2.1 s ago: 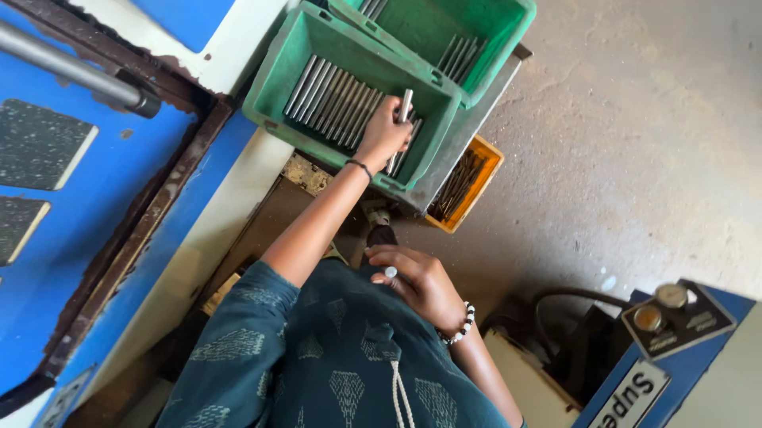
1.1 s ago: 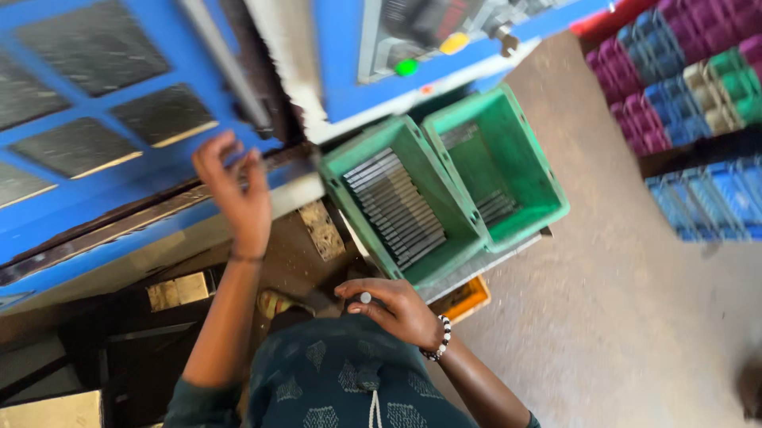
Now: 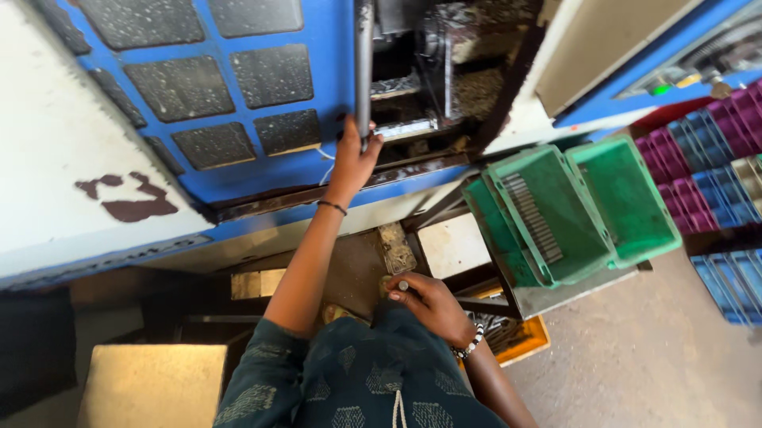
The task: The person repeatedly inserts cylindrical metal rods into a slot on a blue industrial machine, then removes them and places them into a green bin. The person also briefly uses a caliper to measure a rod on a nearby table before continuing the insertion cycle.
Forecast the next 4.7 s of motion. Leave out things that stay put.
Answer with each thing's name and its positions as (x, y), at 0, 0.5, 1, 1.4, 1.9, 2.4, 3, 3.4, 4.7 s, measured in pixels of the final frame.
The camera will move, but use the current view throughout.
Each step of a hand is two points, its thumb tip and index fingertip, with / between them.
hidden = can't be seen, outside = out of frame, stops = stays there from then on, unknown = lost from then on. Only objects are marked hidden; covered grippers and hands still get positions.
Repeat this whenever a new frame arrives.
steel rod: (402, 287) (397, 290) (412, 266) (425, 275) (446, 284) (505, 281) (513, 276) (514, 239) (360, 171)
blue sliding machine door with windows: (220, 77) (172, 105) (175, 88) (216, 58) (252, 5) (253, 18) (270, 62) stops
left hand: (381, 135)/(368, 124) (282, 147)/(267, 144) (306, 149)/(285, 140) (393, 138)/(379, 122) (438, 132)/(432, 113) (439, 127)/(429, 108) (438, 125)/(428, 107) (441, 114)/(427, 108) (441, 118)/(421, 106)
right hand: (390, 297)/(390, 286) (389, 301)/(386, 292) (407, 278)/(404, 272) (418, 286)/(417, 279) (441, 293)/(442, 286) (499, 288)/(496, 283) (514, 276)/(504, 273) (522, 237)/(511, 231) (365, 153)/(358, 153)

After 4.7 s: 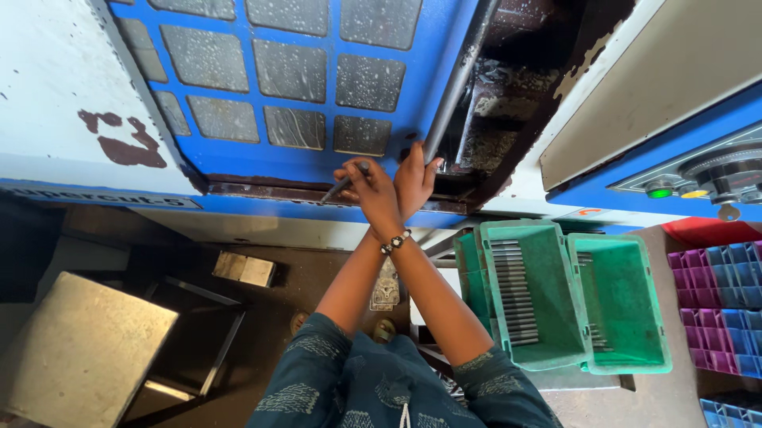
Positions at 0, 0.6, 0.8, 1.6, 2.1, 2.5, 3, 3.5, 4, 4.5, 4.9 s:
steel rod: (343, 184) (341, 172) (336, 174) (326, 150) (325, 149) (303, 168) (241, 183) (264, 182) (328, 132) (308, 110) (325, 97)
steel rod: hidden hidden hidden hidden hidden hidden hidden hidden (299, 65) (299, 65) (325, 76)
blue sliding machine door with windows: (292, 59) (306, 57) (309, 57) (298, 24) (308, 44) (267, 31) (199, 10) (189, 20) (160, 32) (166, 41) (175, 49)
left hand: (439, 159)/(423, 143) (442, 165)/(432, 150) (441, 166)/(432, 152) (440, 176)/(431, 160) (440, 179)/(432, 163) (412, 171)/(406, 159) (355, 159)/(351, 150) (323, 160)/(309, 164) (239, 136)/(236, 133) (232, 134)/(230, 137) (230, 136)/(227, 139)
right hand: (352, 169)/(348, 168) (351, 165)/(347, 159) (348, 170)/(345, 160) (345, 142)/(335, 143) (359, 136)/(345, 140) (339, 143)/(323, 146) (269, 148)/(252, 155) (267, 164)/(259, 181) (336, 83)/(327, 87) (324, 77)/(317, 77) (360, 75)/(342, 78)

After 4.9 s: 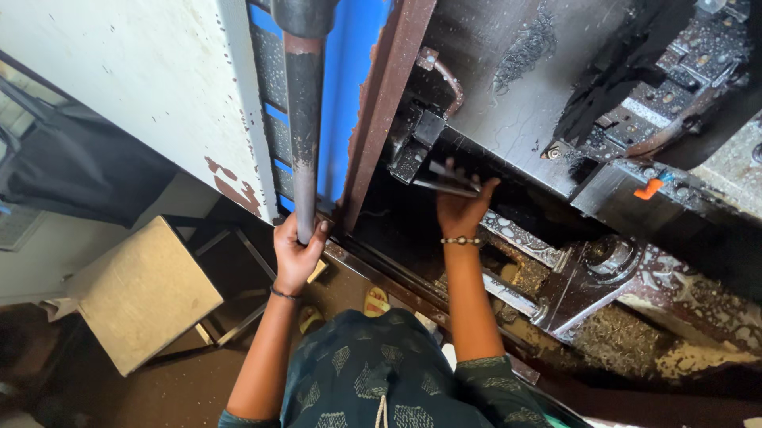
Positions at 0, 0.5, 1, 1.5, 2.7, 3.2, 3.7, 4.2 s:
steel rod: (444, 188) (455, 190) (427, 180) (434, 154) (430, 152) (430, 152) (430, 152) hidden
steel rod: (454, 176) (453, 168) (431, 152) (441, 177) (439, 226) (487, 398) outside outside
blue sliding machine door with windows: (312, 119) (315, 129) (322, 128) (311, 127) (309, 107) (325, 100) (314, 86) (321, 109)
left hand: (324, 223)/(319, 226) (324, 228)/(318, 231) (325, 229)/(319, 231) (323, 229)/(317, 234) (322, 217)/(318, 212) (326, 216)/(319, 205) (334, 207)/(321, 186) (392, 248)/(374, 216)
right hand: (494, 182)/(473, 176) (495, 172)/(470, 176) (455, 145)/(441, 149) (414, 175)/(453, 168) (428, 214)/(442, 204) (489, 371)/(487, 379) outside outside

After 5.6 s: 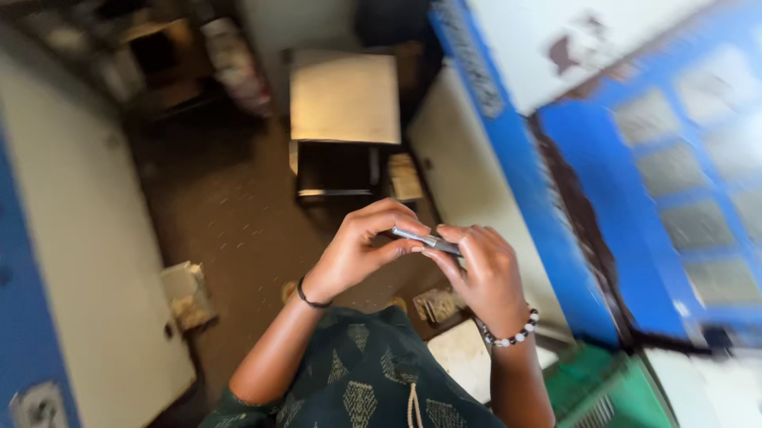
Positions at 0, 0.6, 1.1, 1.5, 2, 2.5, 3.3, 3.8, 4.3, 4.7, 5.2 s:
steel rod: (429, 241) (208, 152) outside outside outside outside outside outside outside outside outside
left hand: (416, 249)/(424, 231) (201, 165)/(192, 145) outside outside outside outside outside outside outside outside outside
right hand: (428, 253)/(445, 233) (230, 152)/(214, 130) (227, 20)/(218, 2) outside outside outside outside outside outside outside outside

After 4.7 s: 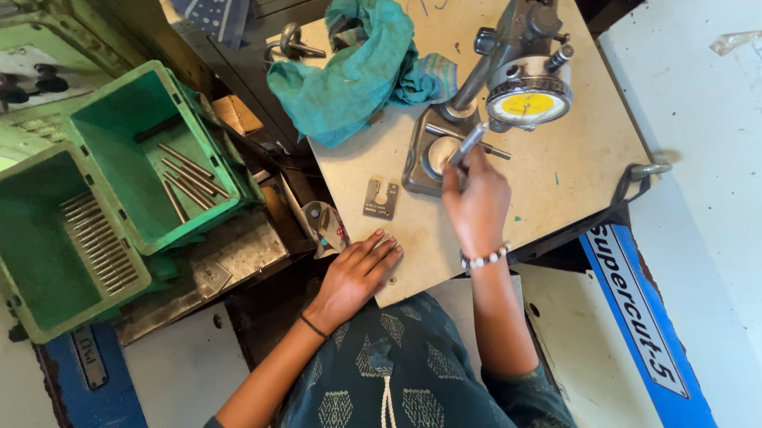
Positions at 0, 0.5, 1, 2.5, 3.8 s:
steel rod: (467, 145) (412, 201) (401, 195) (441, 221) (400, 231)
small light metal snap gauge: hidden hidden (392, 209) (414, 259) (414, 259)
dark U-shaped snap gauge: (381, 199) (381, 199) (381, 199) (381, 199) (384, 221)
left hand: (379, 279)/(399, 250) (376, 249)/(386, 223) (381, 212)/(386, 190) (405, 259)/(405, 222) (376, 227)/(372, 214)
right hand: (447, 166)/(457, 154) (417, 217)/(408, 225) (405, 211)/(395, 219) (437, 225)/(429, 233) (407, 227)/(394, 248)

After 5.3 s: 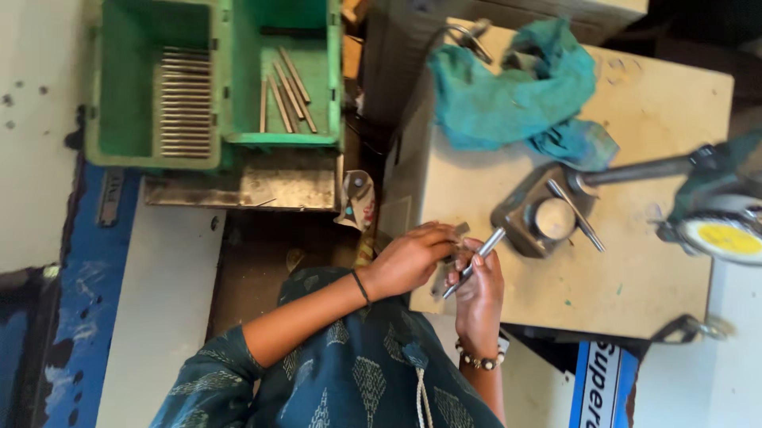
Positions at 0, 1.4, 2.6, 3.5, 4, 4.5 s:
steel rod: (474, 263) (236, 219) (52, 340) (23, 312) (8, 296) (13, 302)
steel rod: hidden hidden (301, 68) outside outside outside
left hand: (433, 258)/(453, 246) (237, 209)/(248, 203) (30, 318)/(40, 318) outside (21, 295)/outside (22, 296)/outside
right hand: (478, 256)/(467, 241) (287, 105)/(290, 93) (294, 66)/(300, 72) outside outside outside

